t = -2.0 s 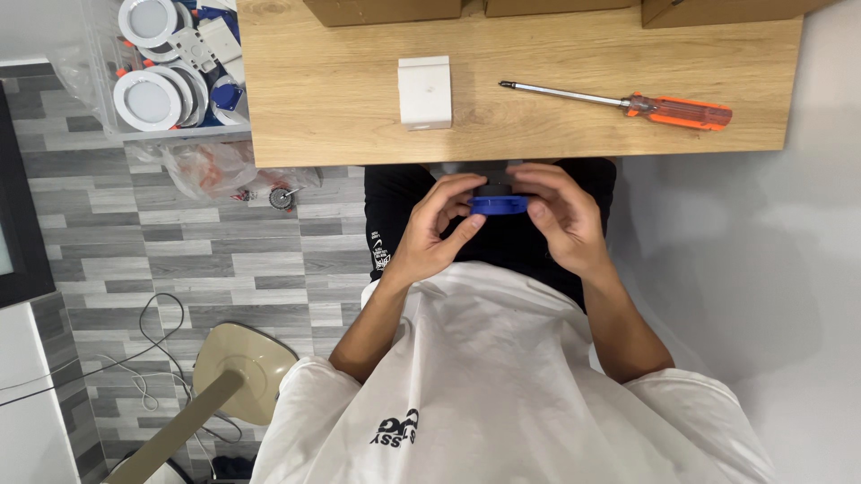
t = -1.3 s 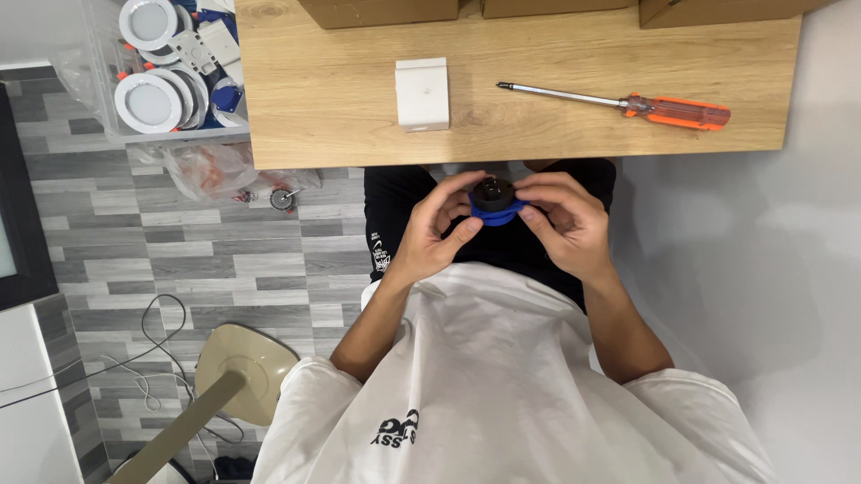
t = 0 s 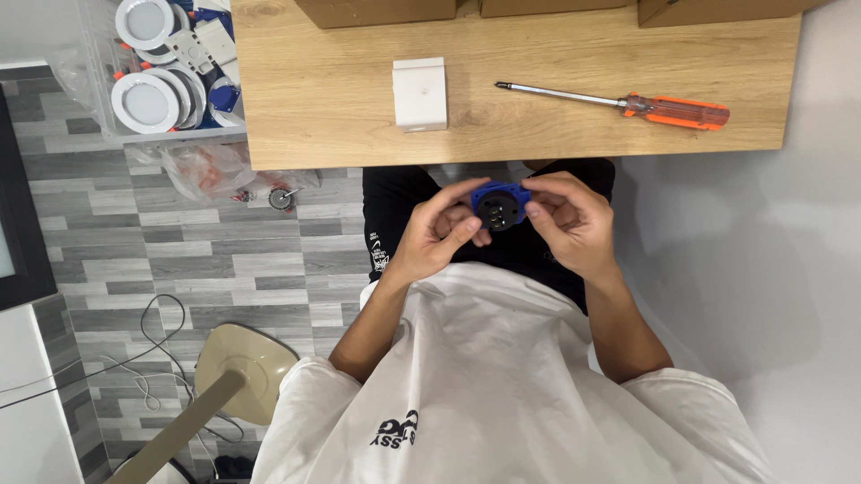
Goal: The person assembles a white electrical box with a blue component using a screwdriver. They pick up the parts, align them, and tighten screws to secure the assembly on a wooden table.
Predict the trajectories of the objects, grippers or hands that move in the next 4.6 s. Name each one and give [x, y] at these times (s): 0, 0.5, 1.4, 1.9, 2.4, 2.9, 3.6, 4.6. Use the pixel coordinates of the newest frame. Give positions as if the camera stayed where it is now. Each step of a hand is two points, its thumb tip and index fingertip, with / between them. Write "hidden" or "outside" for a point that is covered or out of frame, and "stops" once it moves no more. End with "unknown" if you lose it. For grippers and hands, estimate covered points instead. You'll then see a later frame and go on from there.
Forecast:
white plastic electrical box: [420, 94] [420, 94] [420, 94] [420, 94] [420, 94] [420, 94] [420, 94] [492, 200]
right hand: [533, 203]/[529, 179] [533, 201]/[518, 174] [520, 219]/[519, 184] [515, 223]/[518, 199] [524, 204]/[519, 188] [517, 185]/[509, 179] [503, 173]/[495, 159] [492, 232]/[505, 173]

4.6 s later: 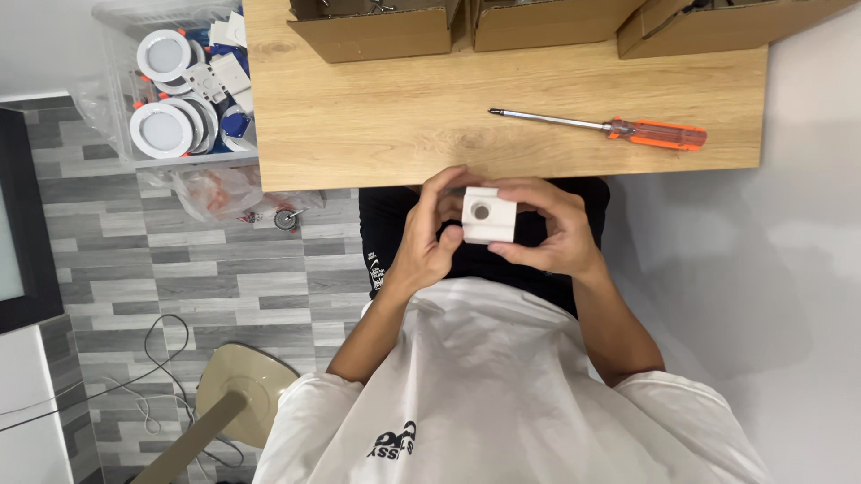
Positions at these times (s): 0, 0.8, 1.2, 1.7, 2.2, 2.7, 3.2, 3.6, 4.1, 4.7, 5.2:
white plastic electrical box: [488, 216] [488, 224] [489, 228] [496, 231] stops
left hand: [457, 233]/[467, 168] [449, 231]/[480, 186] [458, 240]/[486, 183] [470, 249]/[484, 189] [472, 245]/[483, 184] [477, 247]/[486, 188] [478, 247]/[488, 188] [477, 248]/[491, 192] [481, 248]/[495, 193] stops
right hand: [488, 247]/[499, 191] [473, 262]/[511, 189] [484, 259]/[498, 178] [481, 240]/[483, 184] [477, 236]/[482, 189] [479, 241]/[484, 197] [479, 239]/[484, 200] [481, 243]/[484, 213] [482, 244]/[490, 218] stops

